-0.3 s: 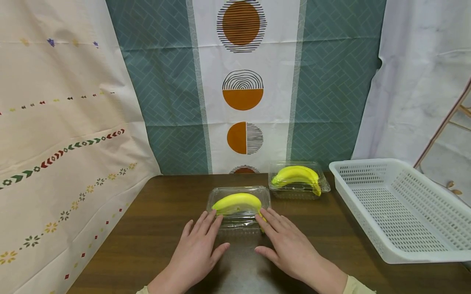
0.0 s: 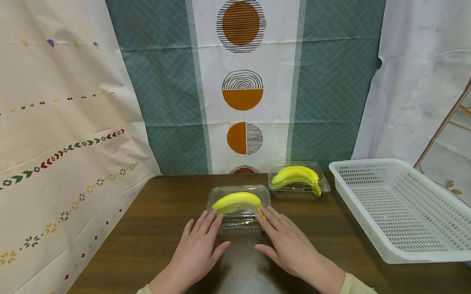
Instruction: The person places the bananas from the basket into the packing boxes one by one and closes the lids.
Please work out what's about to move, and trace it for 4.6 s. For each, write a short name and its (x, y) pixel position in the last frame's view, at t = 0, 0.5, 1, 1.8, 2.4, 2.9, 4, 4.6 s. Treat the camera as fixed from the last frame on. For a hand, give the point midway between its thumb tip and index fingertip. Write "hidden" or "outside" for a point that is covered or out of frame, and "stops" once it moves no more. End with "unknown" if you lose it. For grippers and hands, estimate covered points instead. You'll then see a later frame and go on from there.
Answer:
clear plastic box with one banana: (238, 207) (238, 204) (237, 201) (237, 195) (237, 191) (238, 187) (239, 181) (239, 179)
left hand: (223, 229) (224, 226) (223, 221) (223, 213) (223, 207) (224, 201) (225, 192) (227, 190)

